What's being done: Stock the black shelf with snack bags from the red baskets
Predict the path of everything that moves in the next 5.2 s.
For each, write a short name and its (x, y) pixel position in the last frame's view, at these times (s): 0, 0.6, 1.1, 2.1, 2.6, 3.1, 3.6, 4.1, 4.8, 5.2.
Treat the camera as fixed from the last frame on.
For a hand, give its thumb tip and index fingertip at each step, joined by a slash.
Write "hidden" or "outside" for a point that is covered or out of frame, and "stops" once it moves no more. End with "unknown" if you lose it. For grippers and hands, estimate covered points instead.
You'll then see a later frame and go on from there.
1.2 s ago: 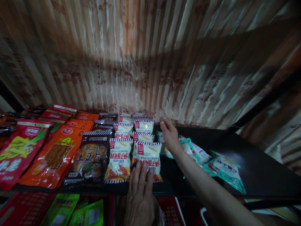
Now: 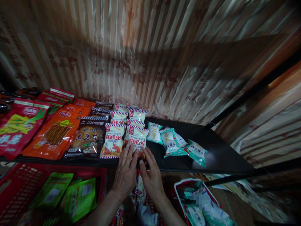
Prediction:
left hand: (134, 163)/(138, 151) (132, 162)/(137, 149) (134, 157)/(130, 142) (137, 153)/(134, 139) (137, 154)/(137, 142) (135, 154)/(137, 142) (136, 159)/(140, 146) (128, 162)/(134, 150) (130, 185)/(138, 183) (132, 188)/(140, 181)
right hand: (142, 161)/(142, 148) (141, 163)/(142, 150) (141, 160)/(144, 148) (143, 158)/(145, 146) (141, 160)/(144, 146) (141, 160)/(144, 145) (142, 161)/(144, 147) (146, 161)/(148, 147) (148, 168)/(147, 154) (152, 176)/(148, 162)

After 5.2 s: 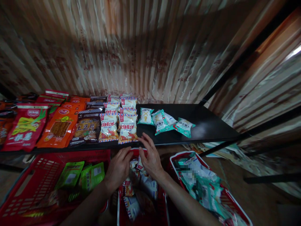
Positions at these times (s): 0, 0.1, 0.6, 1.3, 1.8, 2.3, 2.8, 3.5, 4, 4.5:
left hand: (127, 159)/(134, 154) (126, 155)/(132, 147) (128, 149)/(132, 138) (127, 148)/(131, 136) (126, 148)/(129, 136) (125, 148)/(129, 136) (126, 148)/(131, 138) (131, 154)/(137, 145) (130, 173)/(138, 169) (129, 181)/(135, 173)
right hand: (141, 148)/(138, 139) (142, 148)/(138, 139) (144, 147)/(141, 138) (136, 140)/(134, 128) (135, 141)/(128, 128) (135, 139)/(128, 127) (133, 139)/(127, 128) (140, 144)/(134, 133) (151, 145)/(145, 137) (146, 129)/(141, 122)

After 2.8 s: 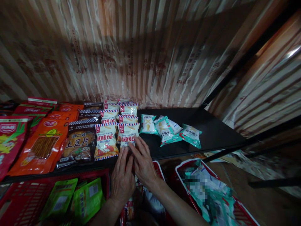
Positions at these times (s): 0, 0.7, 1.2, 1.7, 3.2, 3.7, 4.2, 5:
white shrimp snack bag with striped edges: (128, 136) (129, 141) (128, 143) stops
white shrimp snack bag with striped edges: (174, 127) (174, 127) (174, 127) (174, 127) (181, 118) (177, 112) (181, 174) outside
teal and white snack bag: (148, 124) (148, 124) (148, 124) (148, 123) (156, 127) stops
teal and white snack bag: (166, 131) (166, 131) (166, 131) (166, 131) (198, 134) (196, 135) stops
left hand: (128, 168)/(134, 155) (134, 175)/(142, 164) (134, 200)/(143, 193) (133, 210)/(139, 196) (135, 205)/(140, 193) (135, 206)/(140, 194) outside/(152, 212) outside
right hand: (136, 156)/(129, 143) (145, 162)/(137, 149) (158, 162)/(150, 153) (149, 140)/(143, 132) (171, 122)/(169, 116) (182, 117)/(180, 109) (207, 196)/(208, 188) outside

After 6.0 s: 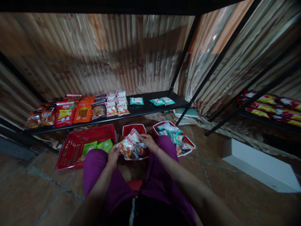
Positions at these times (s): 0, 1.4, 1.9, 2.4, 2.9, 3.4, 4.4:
white shrimp snack bag with striped edges: (129, 143) (132, 130) (126, 127) (128, 128) (125, 132) (125, 131) (127, 135)
left hand: (122, 145)/(122, 145) (128, 144)/(129, 142) (125, 142)/(126, 139) (125, 141)/(125, 137) (118, 134)/(120, 134) (117, 133)/(118, 133) (113, 127)/(111, 131)
right hand: (139, 138)/(138, 139) (136, 115)/(135, 112) (132, 136)/(132, 136) (131, 140)/(131, 138) (129, 143)/(129, 141) (129, 144)/(131, 145) (133, 146)/(134, 147)

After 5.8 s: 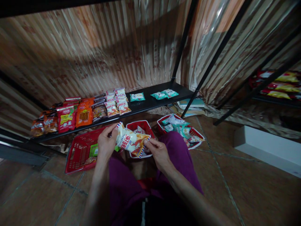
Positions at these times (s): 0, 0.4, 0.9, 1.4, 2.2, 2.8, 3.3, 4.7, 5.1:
white shrimp snack bag with striped edges: (132, 141) (132, 140) (132, 139) (133, 139) (133, 132) (131, 134) stops
left hand: (118, 128)/(118, 125) (117, 126)/(118, 127) (114, 127)/(115, 129) (115, 128)/(116, 128) (125, 131)/(124, 128) (121, 126)/(120, 129) (117, 128)/(115, 132) (114, 128)/(114, 131) (117, 126)/(118, 129)
right hand: (144, 141)/(142, 144) (144, 141)/(142, 143) (145, 141)/(143, 144) (146, 139)/(144, 142) (141, 146)/(134, 143) (137, 152)/(131, 153) (143, 152)/(136, 149) (139, 147)/(140, 146) (140, 146)/(141, 147)

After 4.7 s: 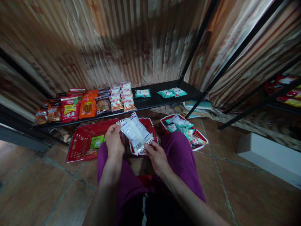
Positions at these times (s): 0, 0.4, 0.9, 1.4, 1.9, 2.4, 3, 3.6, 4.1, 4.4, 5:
white shrimp snack bag with striped edges: (135, 133) (137, 132) (137, 133) (136, 133) (135, 135) (136, 144) (139, 142) (136, 142) (131, 138) (132, 137) (134, 136)
left hand: (120, 123)/(120, 126) (124, 121)/(124, 125) (126, 123)/(125, 126) (125, 123)/(123, 127) (125, 123)/(124, 124) (134, 130)/(131, 130) (137, 138)/(136, 132) (133, 134)/(133, 132) (128, 131)/(130, 129) (129, 132)/(129, 128) (131, 132)/(132, 130)
right hand: (144, 145)/(144, 144) (145, 144)/(146, 144) (143, 145)/(143, 141) (141, 146)/(143, 140) (144, 148)/(143, 141) (149, 129)/(146, 128) (147, 125)/(147, 125) (145, 128)/(144, 125) (142, 141)/(141, 133) (146, 143)/(138, 132) (137, 150)/(138, 132)

